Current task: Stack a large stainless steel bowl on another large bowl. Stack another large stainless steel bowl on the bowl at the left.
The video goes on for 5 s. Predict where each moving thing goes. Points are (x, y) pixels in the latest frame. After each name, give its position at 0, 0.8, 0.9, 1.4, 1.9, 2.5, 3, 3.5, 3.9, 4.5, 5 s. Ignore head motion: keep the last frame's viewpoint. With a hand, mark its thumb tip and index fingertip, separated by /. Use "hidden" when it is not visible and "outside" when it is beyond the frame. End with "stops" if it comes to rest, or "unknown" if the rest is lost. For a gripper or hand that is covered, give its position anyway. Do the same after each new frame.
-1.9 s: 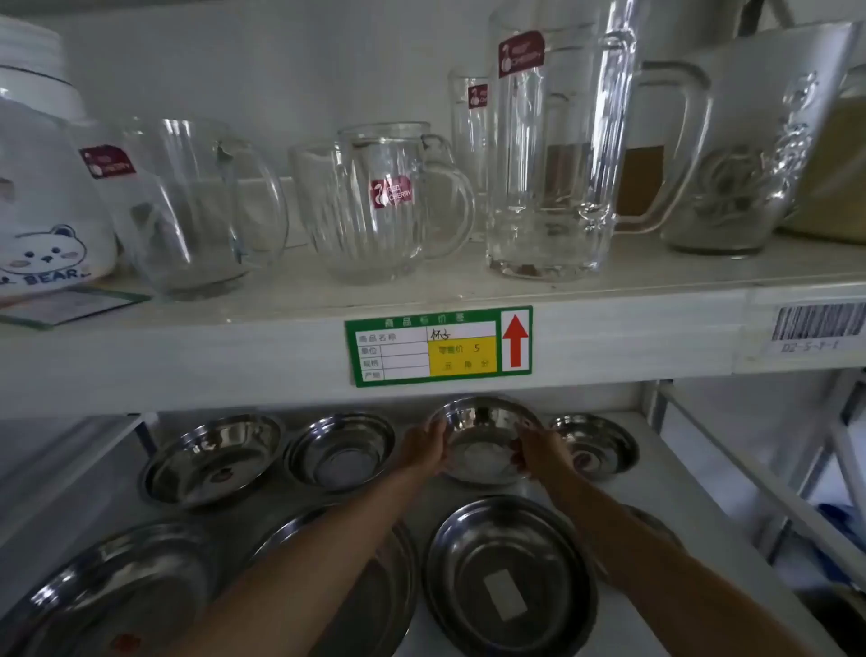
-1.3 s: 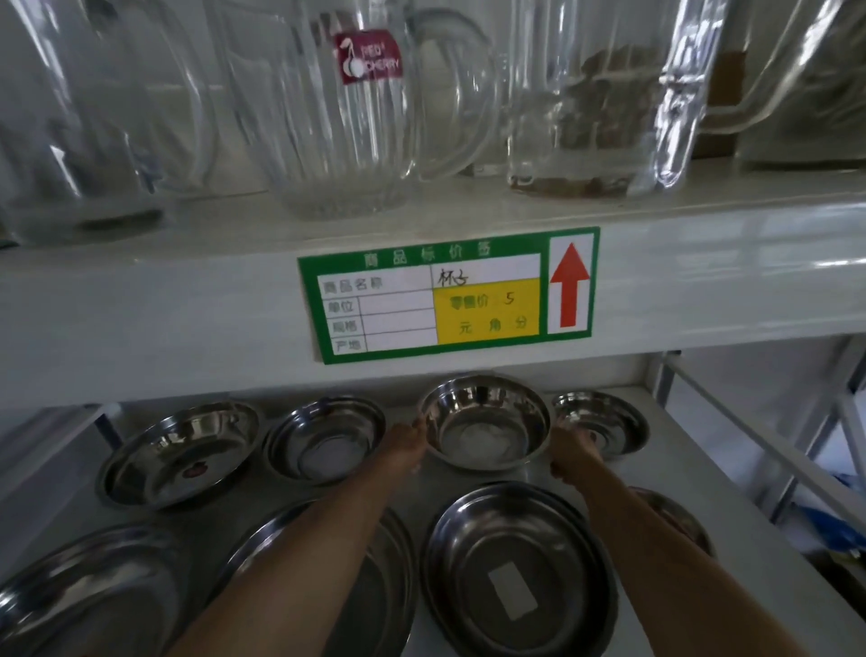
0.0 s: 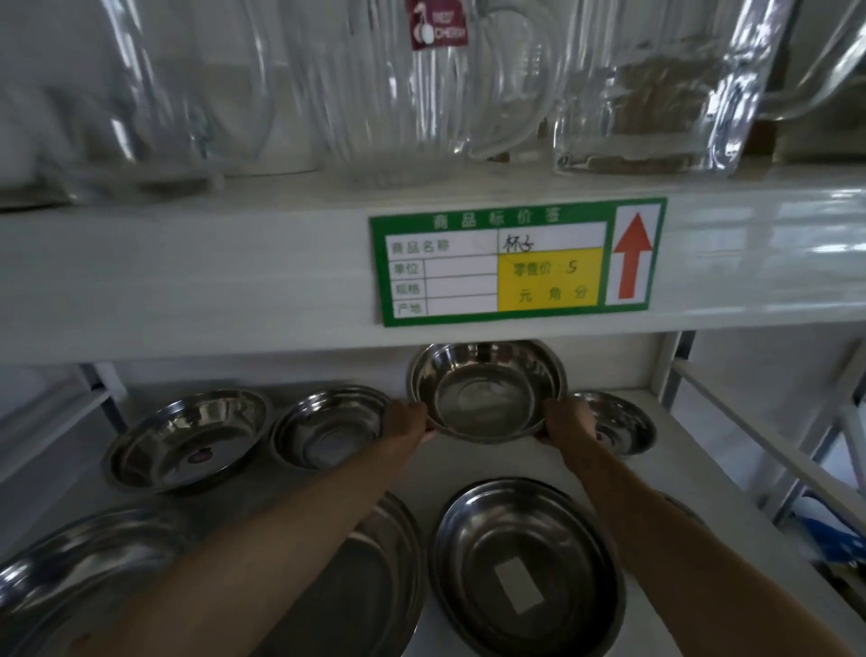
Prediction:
large plain steel bowl: (487, 389) (368, 433) (356, 448) (331, 548) (331, 568) (341, 566) (353, 596) stops
left hand: (426, 413)/(434, 412) (276, 489)/(262, 459) (253, 507)/(242, 482) (197, 631)/(202, 623) outside (202, 655)/(200, 649) (158, 558)/(160, 554) (89, 468)/(99, 490) (88, 443)/(99, 476) (125, 458)/(115, 480) (122, 460)/(120, 474)
right hand: (546, 408)/(537, 418) (452, 431)/(446, 437) (441, 441)/(438, 449) (424, 522)/(418, 524) (418, 546)/(412, 546) (408, 547)/(422, 530) (321, 474)/(332, 480) (249, 430)/(239, 464) (234, 437)/(234, 463) (223, 437)/(229, 458) (230, 445)/(236, 457)

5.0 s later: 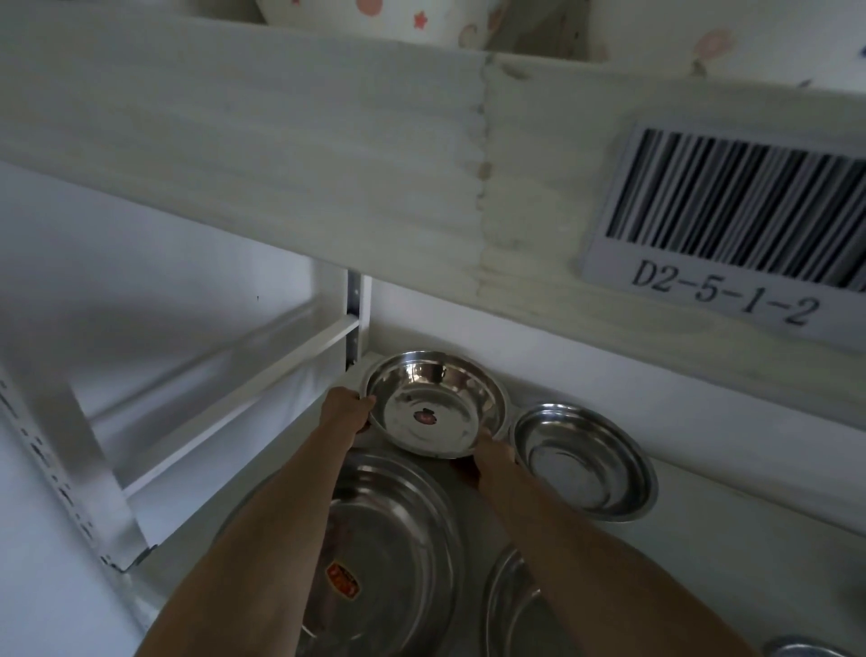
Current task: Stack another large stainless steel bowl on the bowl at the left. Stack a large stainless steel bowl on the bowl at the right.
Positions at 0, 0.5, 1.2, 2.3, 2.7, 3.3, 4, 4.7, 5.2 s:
large steel bowl with red and black sticker: (434, 404) (449, 377) (546, 443) (615, 645) outside outside outside stops
left hand: (376, 399)/(370, 411) (384, 380)/(387, 386) (465, 470)/(450, 465) outside outside outside outside (566, 488)/(556, 486) (533, 449)/(504, 452)
right hand: (474, 429)/(467, 440) (505, 408)/(491, 421) (658, 477)/(612, 492) outside outside outside outside (711, 536)/(688, 535) (653, 487)/(643, 513)

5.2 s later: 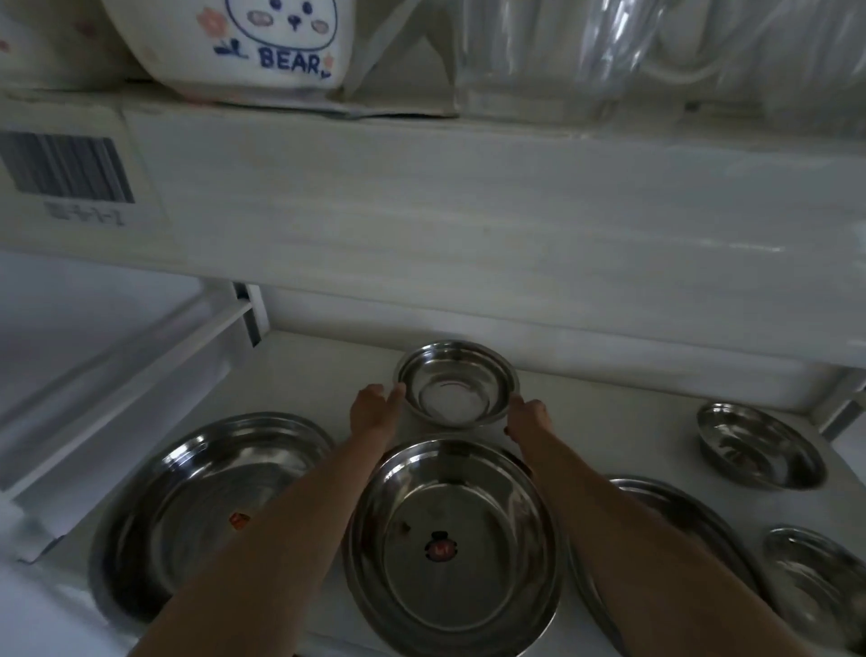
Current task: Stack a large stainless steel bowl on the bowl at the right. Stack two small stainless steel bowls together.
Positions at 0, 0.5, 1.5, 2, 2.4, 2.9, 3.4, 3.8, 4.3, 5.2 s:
medium plain steel bowl: (456, 383) (455, 381) (511, 362) (641, 410) (736, 515) (767, 607) (754, 625) (736, 623) (775, 628) (775, 628)
left hand: (401, 382)/(385, 391) (408, 386)/(405, 409) (446, 371)/(445, 375) (524, 417)/(516, 418) (598, 517)/(588, 509) (642, 604)/(647, 623) (644, 625)/(632, 624) (647, 640)/(610, 619) (657, 618)/(634, 606) outside
right hand: (511, 393)/(513, 416) (495, 399)/(501, 416) (555, 385)/(540, 394) (682, 407)/(657, 427) (783, 506)/(746, 511) (791, 572)/(768, 574) (784, 593)/(775, 568) (782, 609)/(778, 581) (776, 602)/(788, 579) outside

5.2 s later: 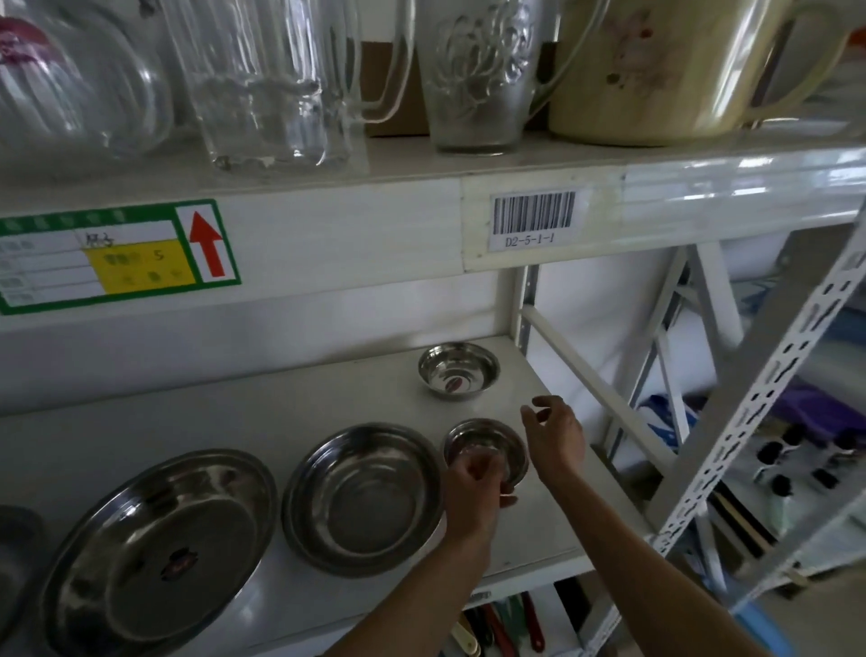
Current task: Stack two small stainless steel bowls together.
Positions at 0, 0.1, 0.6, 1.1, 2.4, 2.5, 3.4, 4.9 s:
small steel bowl with red sticker: (457, 370) (457, 370) (457, 370) (457, 370) (454, 368) (448, 362) (452, 349) (508, 459)
small plain steel bowl: (487, 451) (487, 451) (487, 451) (487, 451) (487, 451) (487, 451) (511, 447) (594, 469)
left hand: (500, 457)/(499, 453) (512, 460)/(507, 455) (504, 402)/(506, 418) (458, 364)/(444, 384) (442, 389)/(438, 388) (434, 384)/(432, 383) (444, 381)/(443, 381) (509, 503)/(502, 499)
right hand: (524, 405)/(535, 400) (533, 406)/(544, 401) (546, 407)/(555, 406) (534, 404)/(543, 403) (534, 414)/(548, 415) (532, 421)/(548, 422) (544, 468)/(541, 470) (613, 501)/(620, 502)

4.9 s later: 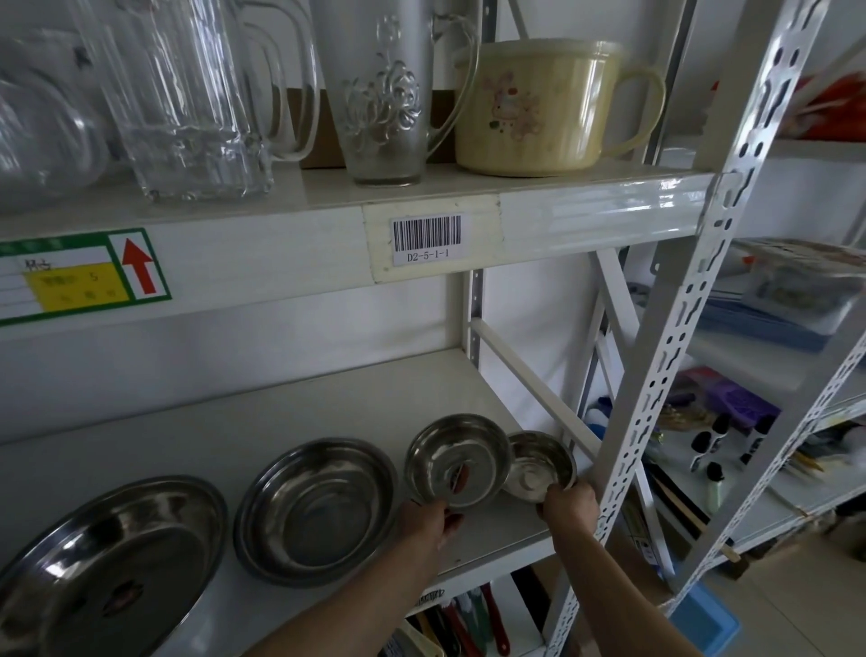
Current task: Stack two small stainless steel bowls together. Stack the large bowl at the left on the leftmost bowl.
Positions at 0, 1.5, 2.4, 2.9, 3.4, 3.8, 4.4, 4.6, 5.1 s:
large steel bowl with red and black sticker: (108, 576) (108, 576) (108, 576) (108, 576) (108, 576) (108, 576) (131, 580) (130, 574) outside
small steel bowl with red sticker: (457, 462) (442, 474) (440, 464) stops
left hand: (457, 502)/(450, 499) (438, 509)/(433, 512) (407, 447)/(420, 474) (289, 449)/(299, 467) (26, 550)/(44, 558) outside outside outside outside
right hand: (553, 492)/(561, 493) (569, 486)/(570, 496) (544, 440)/(546, 465) (392, 395)/(397, 422) (205, 428)/(220, 453) (156, 464)/(187, 487) (196, 489)/(210, 488) (194, 484)/(204, 488) (72, 437)/(85, 442)

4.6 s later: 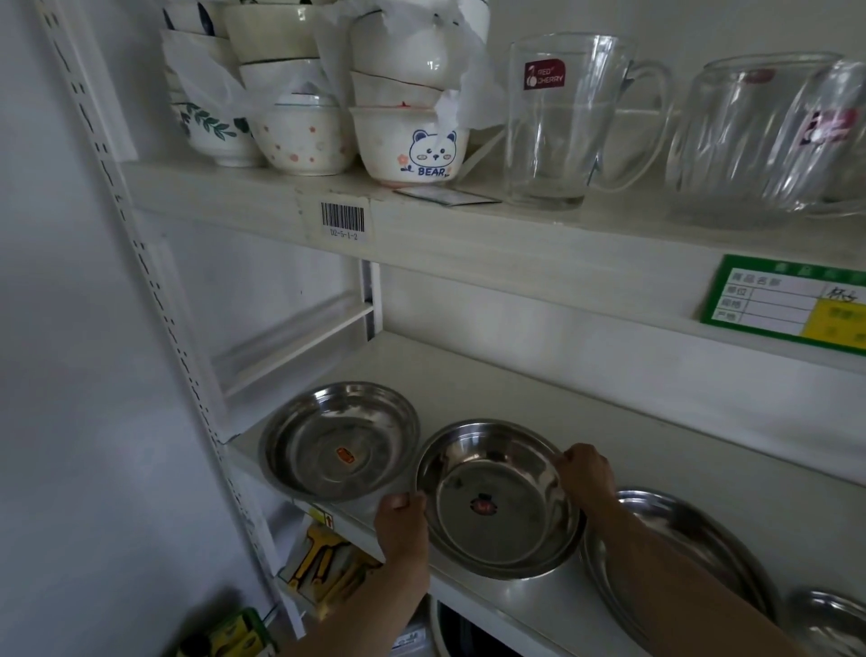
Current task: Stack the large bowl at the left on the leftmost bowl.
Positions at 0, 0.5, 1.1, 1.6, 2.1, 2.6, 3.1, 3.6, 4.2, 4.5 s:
large steel bowl with red and black sticker: (498, 499) (447, 417) (342, 419) (341, 433) (341, 436) (346, 439) (403, 452) (451, 472) stops
wide steel bowl with orange sticker: (340, 440) (340, 440) (340, 440) (340, 440) (340, 440) (334, 475) (390, 502) (436, 533) stops
left hand: (420, 495)/(423, 504) (370, 420)/(380, 426) (272, 425)/(274, 425) (272, 433)/(276, 441) (271, 437)/(269, 442) (278, 434)/(275, 443) (338, 433)/(336, 441) (389, 436)/(384, 440) (460, 422)/(455, 413) (573, 485)/(564, 480)
right hand: (559, 462)/(561, 469) (511, 376)/(511, 383) (409, 384)/(408, 391) (406, 402)/(406, 407) (410, 404)/(414, 408) (416, 410)/(419, 422) (480, 438)/(479, 450) (534, 470)/(534, 486) (582, 460)/(579, 464) (662, 490)/(655, 498)

